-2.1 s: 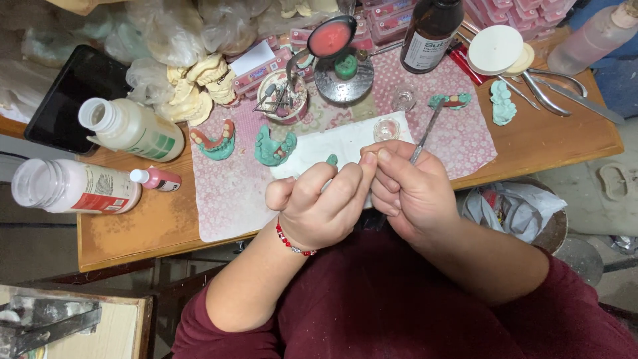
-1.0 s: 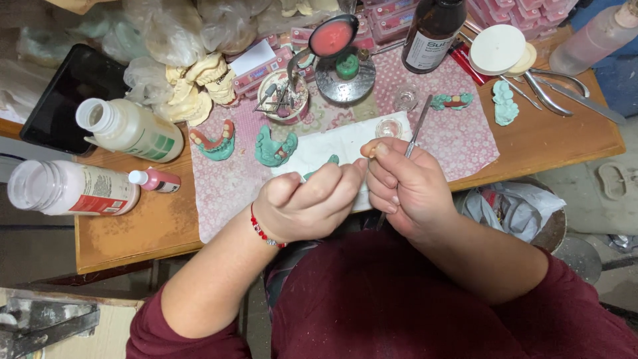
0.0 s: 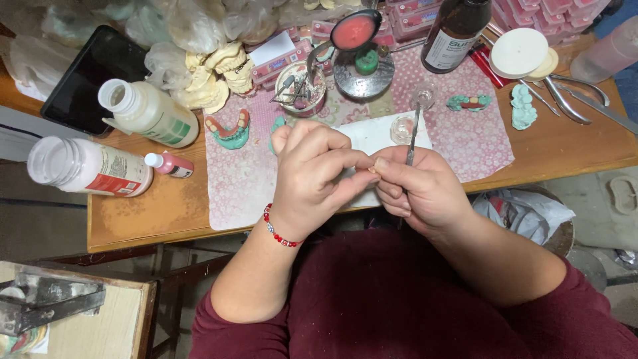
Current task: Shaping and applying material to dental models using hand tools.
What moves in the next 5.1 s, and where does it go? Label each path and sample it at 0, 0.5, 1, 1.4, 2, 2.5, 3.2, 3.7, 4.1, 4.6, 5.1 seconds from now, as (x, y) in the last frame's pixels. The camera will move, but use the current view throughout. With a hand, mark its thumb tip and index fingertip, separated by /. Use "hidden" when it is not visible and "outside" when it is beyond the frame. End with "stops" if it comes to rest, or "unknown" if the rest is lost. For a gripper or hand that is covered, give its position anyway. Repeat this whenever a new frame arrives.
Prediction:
slim metal wax carving tool: (411, 155) (413, 149) (426, 147) (433, 147) (446, 148) stops
small ivory artificial tooth: (373, 170) (376, 155) (370, 156) hidden hidden hidden (355, 184) (403, 154) (408, 149) (380, 158) (389, 157)
left hand: (380, 171)/(371, 162) (379, 160)/(376, 148) (375, 159)/(366, 150) (318, 145)/(307, 137) (350, 196)/(344, 180) (355, 204)/(350, 187) (360, 196)/(355, 177) (278, 159)/(272, 157) (200, 177)/(195, 213) (238, 154)/(241, 142) (246, 140)/(244, 144)
right hand: (376, 161)/(378, 179) (383, 150)/(361, 158) (399, 142)/(376, 151) (445, 146)/(448, 146) (355, 186)/(354, 182) (346, 192)/(344, 186) (351, 185)/(350, 173) (393, 159)/(399, 145) (400, 152)/(407, 140) (382, 163)/(379, 152) (393, 161)/(386, 150)

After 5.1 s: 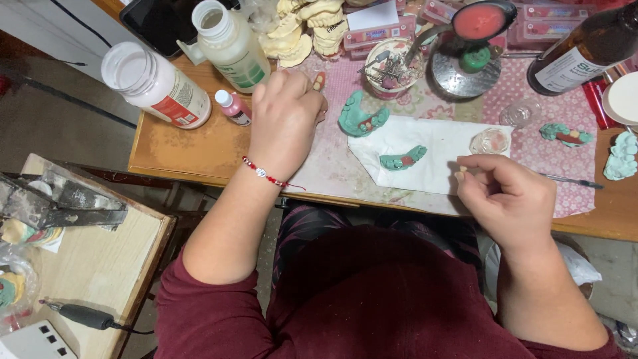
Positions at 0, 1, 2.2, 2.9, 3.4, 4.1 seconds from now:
small ivory artificial tooth: (463, 169) (534, 168) (552, 174) (458, 173) (460, 170) (467, 168)
small ivory artificial tooth: hidden (410, 156) (417, 152) (423, 159) stops
left hand: (321, 108)/(318, 111) (416, 159)/(417, 150) (422, 154)/(423, 145) (429, 163)/(430, 152) (424, 166)/(426, 157) (422, 166)/(423, 156)
right hand: (466, 174)/(462, 161) (529, 178)/(526, 160) (537, 181)/(548, 165) (461, 171)/(461, 168) (465, 171)/(463, 164) (459, 171)/(466, 165)

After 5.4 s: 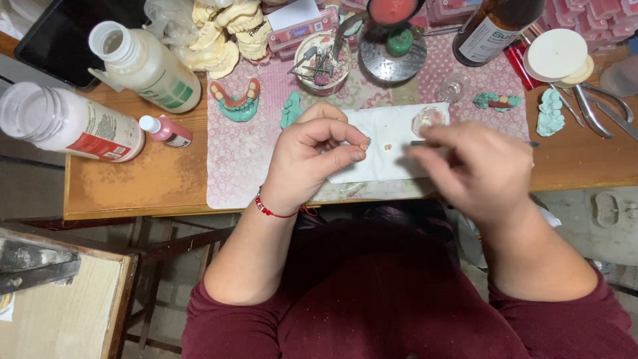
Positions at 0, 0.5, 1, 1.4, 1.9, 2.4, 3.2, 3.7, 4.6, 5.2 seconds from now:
small green partial dental model with pink wax: (367, 145) (367, 145) (367, 145) (367, 145) (352, 155) (375, 126) (377, 137) (375, 150) (379, 151) (380, 152)
small ivory artificial tooth: (363, 147) (380, 156) (405, 154) (422, 152) (431, 151) (450, 138) (379, 148) (379, 153) (384, 154) (385, 157)
left hand: (364, 151)/(363, 141) (385, 164)/(383, 155) (374, 151)/(373, 114) (347, 167)/(360, 139) (327, 161)/(363, 144) (395, 156)/(368, 108) (385, 145)/(394, 119) (387, 152)/(397, 127) (373, 144)/(397, 127) (352, 156)/(399, 127)
right hand: (408, 150)/(425, 134) (391, 171)/(384, 157) (404, 146)/(411, 139) (420, 151)/(426, 143) (425, 150)/(434, 142) (440, 138)/(456, 130) (375, 151)/(387, 139) (380, 156)/(386, 145) (389, 158)/(394, 147) (390, 154)/(392, 149)

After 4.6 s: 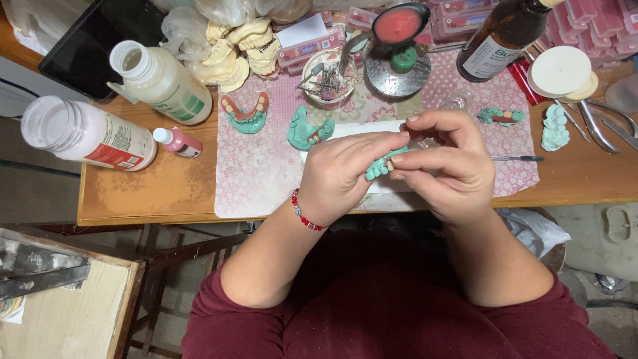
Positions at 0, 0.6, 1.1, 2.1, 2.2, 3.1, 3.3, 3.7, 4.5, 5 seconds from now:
small green partial dental model with pink wax: (385, 163) (385, 163) (386, 162) (393, 164) (392, 164) (392, 162) (391, 159) (378, 141) (358, 139) (362, 142)
small ivory artificial tooth: (390, 166) (391, 169) (391, 167) (391, 171) (391, 171) (390, 167) (384, 166) (365, 145) (359, 142) (357, 142)
left hand: (379, 155)/(402, 139) (359, 166)/(404, 139) (358, 166)/(400, 137) (358, 164)/(405, 142) (357, 165)/(404, 141) (365, 157)/(403, 138) (383, 159)/(401, 140) (386, 155)/(386, 127) (371, 148)/(372, 124) (374, 153)/(375, 126)
right hand: (394, 170)/(400, 159) (395, 165)/(398, 161) (393, 164)/(397, 159) (396, 171)/(400, 168) (395, 170)/(400, 167) (392, 175)/(406, 157) (403, 179)/(430, 151) (449, 152)/(469, 139) (394, 156)/(393, 153) (398, 151)/(408, 156)

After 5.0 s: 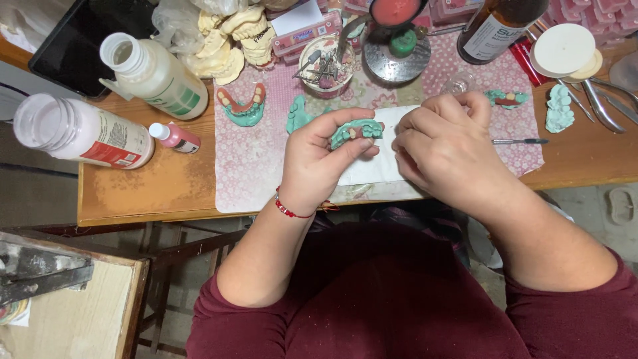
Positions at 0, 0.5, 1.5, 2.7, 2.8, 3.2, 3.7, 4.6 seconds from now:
small green partial dental model with pink wax: (356, 132) (356, 139) (360, 145) stops
small ivory artificial tooth: (352, 133) (362, 141) (362, 148) stops
left hand: (370, 143)/(370, 116) (371, 146)/(375, 122) (367, 155)/(376, 127) (366, 151)/(378, 129) (368, 149)/(379, 128) (362, 154)/(379, 129) (367, 153)/(376, 127) (370, 154)/(375, 127)
right hand: (394, 141)/(404, 145) (375, 148)/(376, 136) (368, 149)/(369, 140) (372, 152)/(375, 143) (373, 153)/(375, 144) (374, 151)/(378, 143) (369, 152)/(375, 133) (370, 150)/(372, 139)

